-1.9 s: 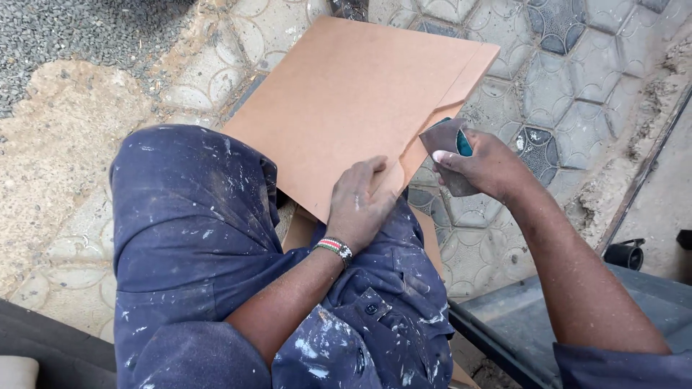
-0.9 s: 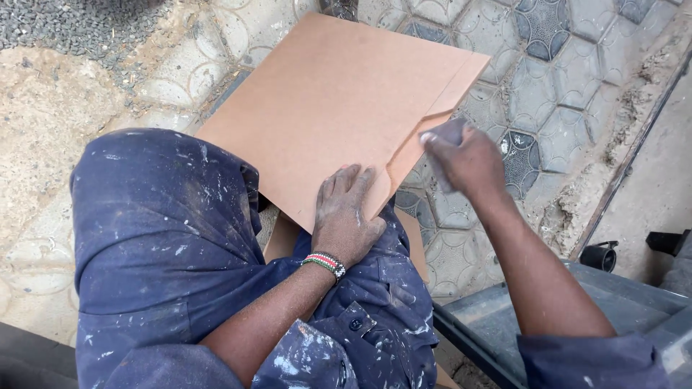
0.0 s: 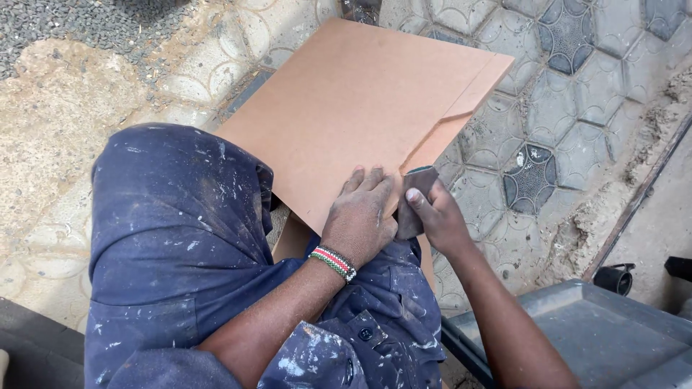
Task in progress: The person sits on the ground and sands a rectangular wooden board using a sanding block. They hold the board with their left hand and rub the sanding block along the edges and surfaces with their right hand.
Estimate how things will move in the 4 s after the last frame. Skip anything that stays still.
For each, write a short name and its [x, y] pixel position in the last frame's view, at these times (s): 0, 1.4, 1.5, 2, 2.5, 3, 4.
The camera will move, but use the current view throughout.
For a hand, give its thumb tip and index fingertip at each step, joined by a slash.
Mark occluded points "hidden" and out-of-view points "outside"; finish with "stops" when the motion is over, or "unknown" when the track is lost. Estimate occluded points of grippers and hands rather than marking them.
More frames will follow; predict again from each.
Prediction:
folded sandpaper block: [415, 198] [450, 229] [448, 229] [425, 234] [430, 213] [425, 229] [405, 231]
left hand: [383, 220]/[387, 180] [411, 200]/[400, 163] [413, 194]/[402, 162] [391, 179]/[400, 164] [394, 181]/[401, 169] [394, 182]/[402, 168] [378, 176]/[395, 162]
right hand: [411, 190]/[411, 192] [439, 229]/[452, 221] [438, 230]/[450, 224] [426, 223]/[434, 235] [427, 203]/[440, 226] [431, 219]/[436, 234] [388, 234]/[410, 210]

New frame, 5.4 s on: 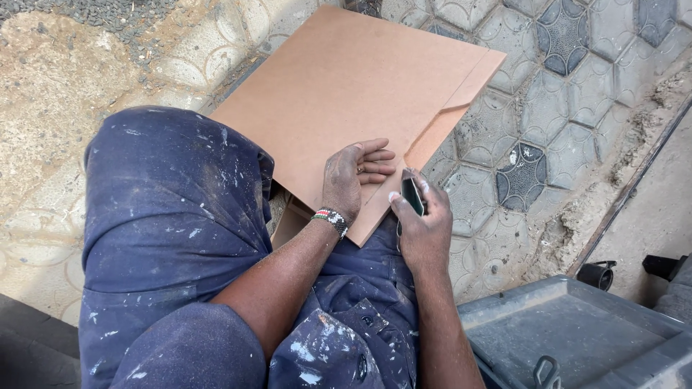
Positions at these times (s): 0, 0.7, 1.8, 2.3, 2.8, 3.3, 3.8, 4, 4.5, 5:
folded sandpaper block: [411, 197] [410, 212] [414, 205] [426, 192] [430, 181] [418, 178] [412, 169] [408, 189] [423, 172] [425, 163]
rectangular wooden board: [353, 109] [357, 107] [351, 103] [352, 101] [349, 99] [346, 96] [349, 98] [348, 99] stops
left hand: [356, 146]/[385, 140] [355, 161]/[373, 128] [360, 149]/[381, 136] [360, 155]/[380, 140] [365, 158]/[382, 146] [367, 155]/[380, 142] [363, 157]/[376, 145] stops
right hand: [392, 199]/[411, 173] [389, 216]/[412, 191] [392, 209]/[414, 182] [414, 197]/[417, 208] [431, 174]/[428, 185] [413, 178]/[409, 185] [397, 172]/[411, 161] [391, 192]/[400, 181] [421, 176]/[421, 184] [422, 162]/[422, 174]

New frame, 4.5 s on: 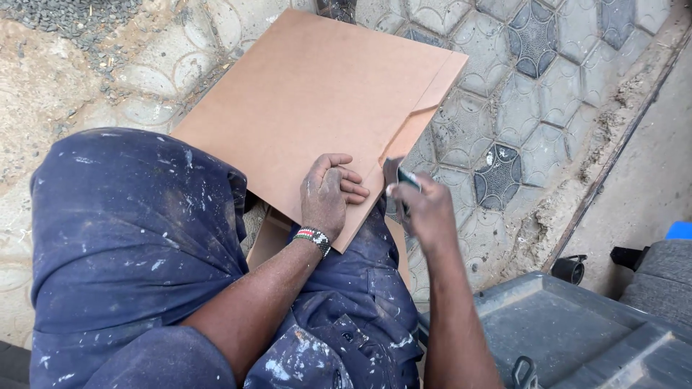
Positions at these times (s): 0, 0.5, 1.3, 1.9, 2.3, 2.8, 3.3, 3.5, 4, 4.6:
folded sandpaper block: [398, 184] [399, 175] [397, 207] [396, 191] [399, 197] [415, 148] [415, 134] [392, 176] [387, 171] [393, 187]
left hand: [337, 174]/[350, 161] [335, 172]/[348, 159] [333, 171]/[346, 158] [336, 171]/[349, 161] [336, 172]/[349, 161] [337, 173]/[349, 162] [375, 200]/[348, 162] [364, 203]/[348, 159] [365, 204]/[348, 158] [371, 195]/[347, 157]
right hand: [396, 188]/[396, 195] [396, 174]/[397, 185] [393, 206]/[391, 212] [386, 184]/[392, 193] [396, 191]/[395, 199] [416, 144]/[418, 146] [426, 140]/[411, 134] [407, 175]/[390, 173] [399, 170]/[387, 173] [409, 188]/[391, 185]

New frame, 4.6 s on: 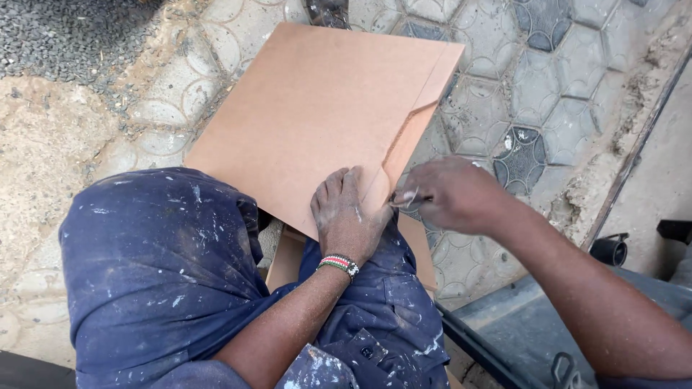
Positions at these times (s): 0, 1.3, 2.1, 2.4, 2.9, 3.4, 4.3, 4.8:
folded sandpaper block: [408, 199] [427, 159] [417, 192] [413, 217] [416, 163] [441, 127] [431, 131] [410, 178]
rectangular wooden board: [328, 128] [344, 121] [339, 122] [338, 123] [333, 125] [333, 127] [321, 130] [319, 129]
left hand: [386, 209]/[359, 172] [374, 192]/[363, 176] [371, 193]/[362, 174] [372, 192]/[361, 174] [394, 213]/[361, 178] stops
right hand: [424, 200]/[406, 197] [412, 158]/[435, 161] [399, 179]/[422, 190] [399, 198]/[418, 213] [396, 165]/[418, 166] [426, 125]/[443, 123] [428, 145]/[439, 117] [423, 173]/[407, 175]

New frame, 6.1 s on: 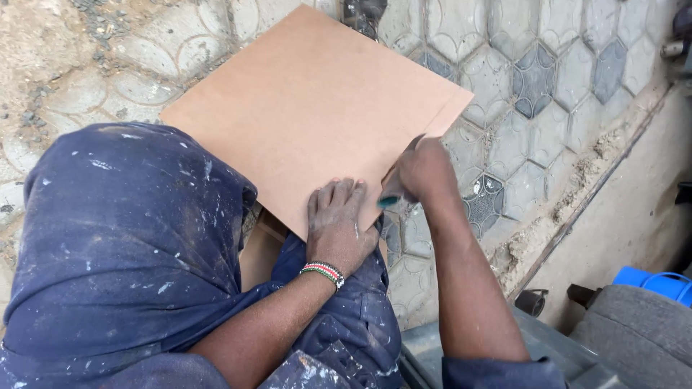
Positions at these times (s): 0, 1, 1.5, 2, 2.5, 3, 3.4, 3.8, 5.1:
folded sandpaper block: [396, 184] [393, 187] [388, 183] [396, 188] [388, 189] [387, 180] [399, 178] [390, 197] [432, 120]
left hand: [367, 225]/[362, 183] [364, 223]/[359, 179] [371, 214]/[356, 184] [378, 214]/[362, 173] [373, 213]/[366, 167] [377, 212]/[365, 170] [374, 211]/[366, 169] [373, 211]/[368, 169] [366, 213]/[364, 169]
right hand: [406, 160]/[407, 166] [391, 165]/[396, 170] [384, 164]/[386, 166] [390, 169]/[388, 167] [387, 171]/[394, 175] [383, 165]/[388, 165] [401, 158]/[403, 156] [385, 178]/[393, 190] [392, 160]/[395, 152]

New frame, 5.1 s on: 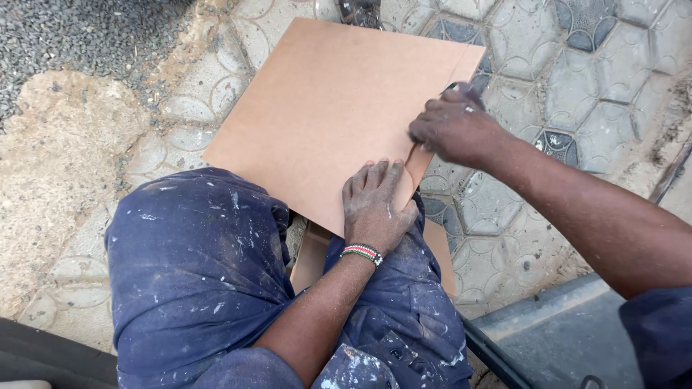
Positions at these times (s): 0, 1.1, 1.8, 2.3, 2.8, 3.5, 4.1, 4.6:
folded sandpaper block: [460, 97] [446, 155] [429, 185] [433, 181] [451, 122] [442, 112] [426, 160] [431, 123]
right hand: [426, 148]/[427, 138] [432, 141]/[437, 139] [417, 176]/[425, 175] [414, 166]/[428, 166] [453, 122]/[451, 122] [448, 123]/[450, 121] [427, 170]/[426, 166] [439, 136]/[445, 132]

